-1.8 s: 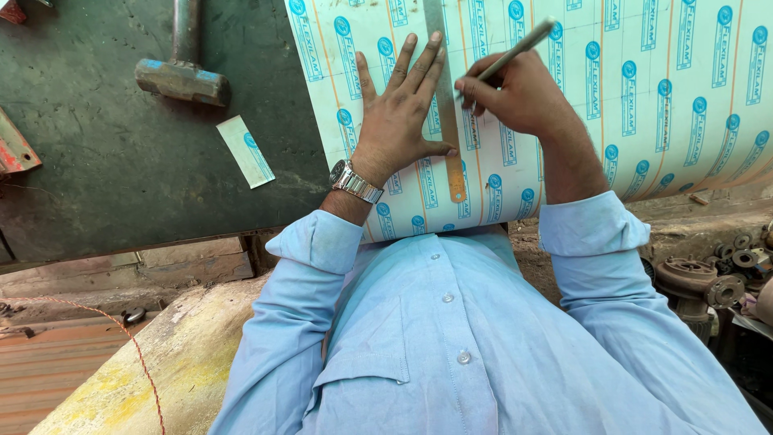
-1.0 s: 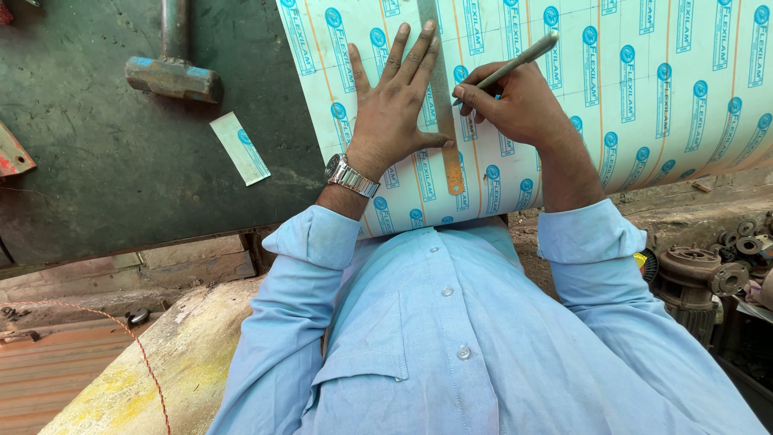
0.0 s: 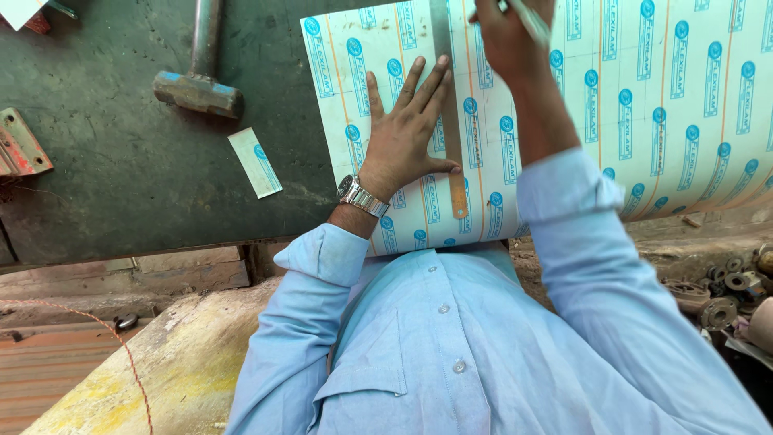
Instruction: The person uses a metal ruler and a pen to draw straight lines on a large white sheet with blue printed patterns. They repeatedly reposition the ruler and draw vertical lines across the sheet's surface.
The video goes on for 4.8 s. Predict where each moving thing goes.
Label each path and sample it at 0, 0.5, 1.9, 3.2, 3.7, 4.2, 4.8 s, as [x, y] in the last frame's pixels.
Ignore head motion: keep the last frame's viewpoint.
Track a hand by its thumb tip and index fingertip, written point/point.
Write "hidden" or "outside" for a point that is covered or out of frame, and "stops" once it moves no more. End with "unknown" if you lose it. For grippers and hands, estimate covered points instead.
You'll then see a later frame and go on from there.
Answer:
grey-green pen: [522, 12] [521, 159] [504, 179] [484, 188] stops
steel ruler: [448, 99] [428, 106] [430, 120] stops
left hand: [456, 181]/[447, 73] [438, 190]/[428, 80] [438, 186]/[426, 79] [436, 173]/[424, 82] [438, 180]/[425, 79] stops
right hand: outside [501, 127]/[497, 112] [469, 152]/[467, 142] [442, 152]/[449, 149] [447, 158]/[452, 155] stops

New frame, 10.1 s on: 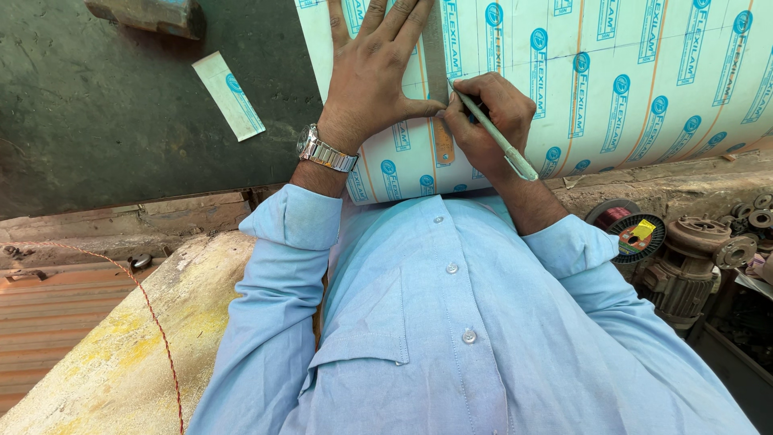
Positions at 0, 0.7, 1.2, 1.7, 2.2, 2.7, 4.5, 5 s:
grey-green pen: [492, 129] [493, 128] [487, 131] [485, 115] outside hidden hidden hidden
steel ruler: [434, 43] [433, 44] [434, 45] [428, 36] [426, 27] [428, 25] [428, 33] [428, 34]
left hand: [440, 116]/outside [440, 117]/outside [440, 114]/outside [442, 120]/outside [435, 129]/outside stops
right hand: [453, 92]/[459, 89] [454, 91]/[461, 88] [450, 93]/[456, 89] [446, 91]/[452, 87] outside unknown

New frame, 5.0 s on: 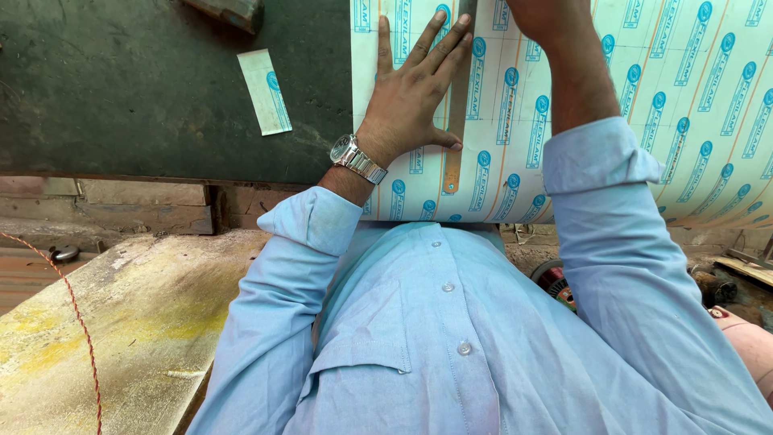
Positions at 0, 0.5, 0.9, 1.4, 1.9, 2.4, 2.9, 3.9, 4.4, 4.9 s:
grey-green pen: hidden hidden [529, 70] [534, 82] [529, 89] [543, 75] [559, 58] [557, 119] [556, 116] [539, 123]
steel ruler: [460, 77] [461, 80] [460, 83] [460, 84] [459, 82] [459, 83] [456, 82] [452, 61] [444, 68] [441, 64]
left hand: [449, 160]/[469, 36] [449, 154]/[468, 36] [452, 150]/[467, 38] [453, 150]/[465, 37] [452, 150]/[464, 38] [449, 155]/[466, 37] [446, 156]/[465, 35] [445, 156]/[453, 37] [439, 157]/[448, 41] [431, 153]/[447, 36]

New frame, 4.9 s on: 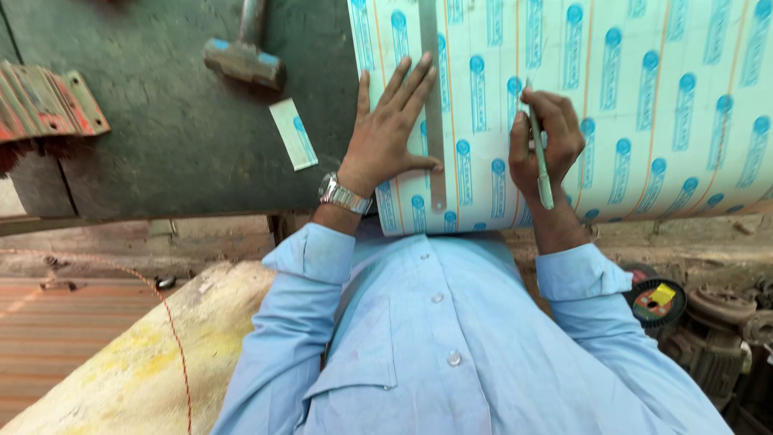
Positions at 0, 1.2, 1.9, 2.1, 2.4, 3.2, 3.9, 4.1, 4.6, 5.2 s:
grey-green pen: [537, 144] [473, 188] [472, 189] [472, 189] [474, 185] stops
right hand: [523, 117]/[526, 99] [450, 155]/[457, 151] stops

